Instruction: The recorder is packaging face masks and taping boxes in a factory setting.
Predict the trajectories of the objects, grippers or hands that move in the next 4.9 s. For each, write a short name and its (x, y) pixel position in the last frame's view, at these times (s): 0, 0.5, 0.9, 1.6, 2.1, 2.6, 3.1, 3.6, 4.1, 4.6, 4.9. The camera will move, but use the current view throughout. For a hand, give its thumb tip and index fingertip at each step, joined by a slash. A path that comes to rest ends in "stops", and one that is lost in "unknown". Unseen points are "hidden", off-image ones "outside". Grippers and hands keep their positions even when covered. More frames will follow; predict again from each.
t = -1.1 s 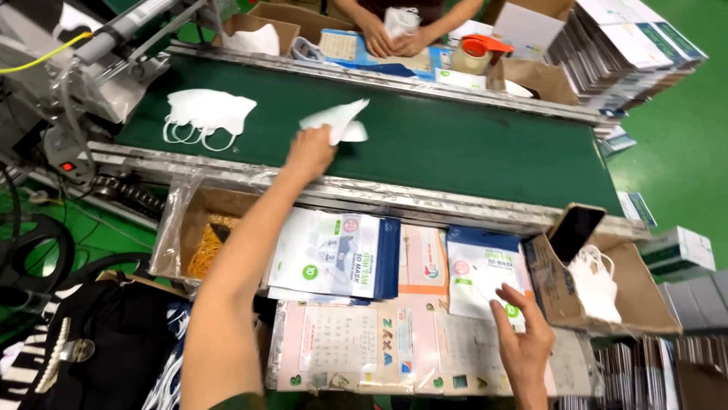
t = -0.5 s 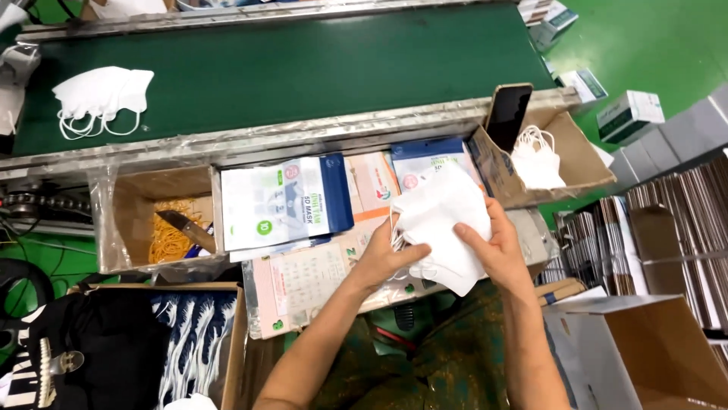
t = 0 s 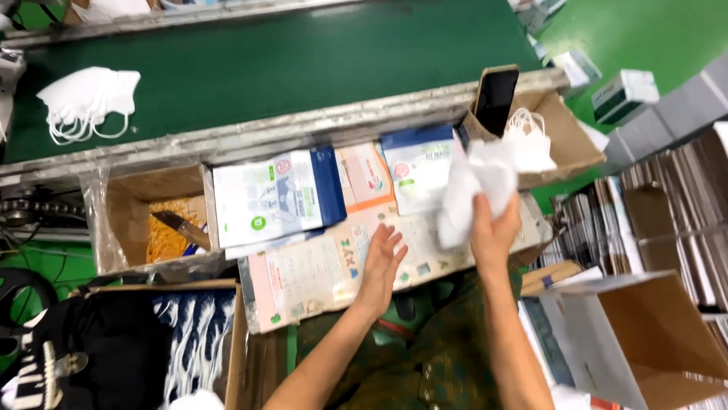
stack of white face masks: (475, 191) (418, 228) (413, 241) (410, 229) (430, 233) (441, 227) (441, 225) (440, 225) (431, 223) (399, 247) (403, 240)
left hand: (385, 254)/(387, 230) (405, 250)/(400, 232) (414, 259)/(397, 218) (380, 203)/(408, 197) (398, 204)/(429, 199) (405, 199)/(435, 196) (406, 200)/(435, 195) (404, 201)/(433, 195) (392, 207)/(409, 197) (406, 263)/(404, 236) (404, 243)/(401, 222)
right hand: (474, 203)/(487, 186) (429, 243)/(470, 183) (403, 260)/(408, 222) (450, 259)/(466, 196) (443, 252)/(463, 202) (474, 228)/(475, 209) (448, 247)/(465, 205) (447, 247)/(466, 205) (460, 253)/(499, 197) (393, 265)/(391, 237) (398, 255)/(394, 234)

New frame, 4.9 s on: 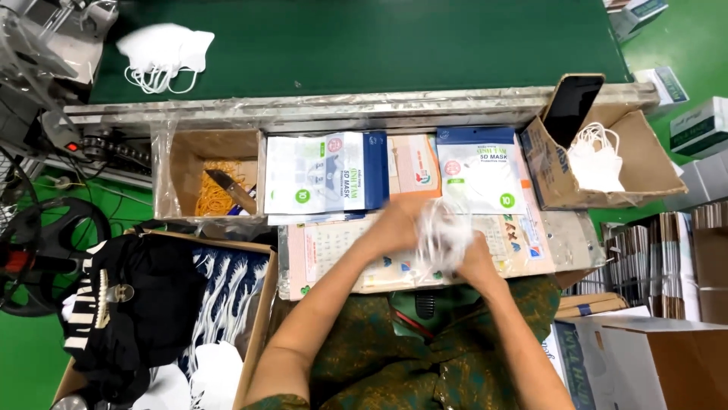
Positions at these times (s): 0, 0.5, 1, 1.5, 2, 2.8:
stack of white face masks: (441, 239) (450, 210) (430, 198) hidden hidden hidden
white and blue mask pouch: (326, 172) (324, 175) (409, 186) (479, 236) (478, 245) (479, 173)
left hand: (443, 240)/(444, 219) (365, 167)/(361, 170) (433, 196)/(418, 145) (493, 262)/(507, 206) (490, 229)/(491, 220) (423, 117)/(409, 73)
right hand: (433, 253)/(433, 231) (437, 228)/(445, 210) (439, 212)/(449, 186) (489, 259)/(482, 244) (498, 249)/(522, 205) (490, 191)/(513, 158)

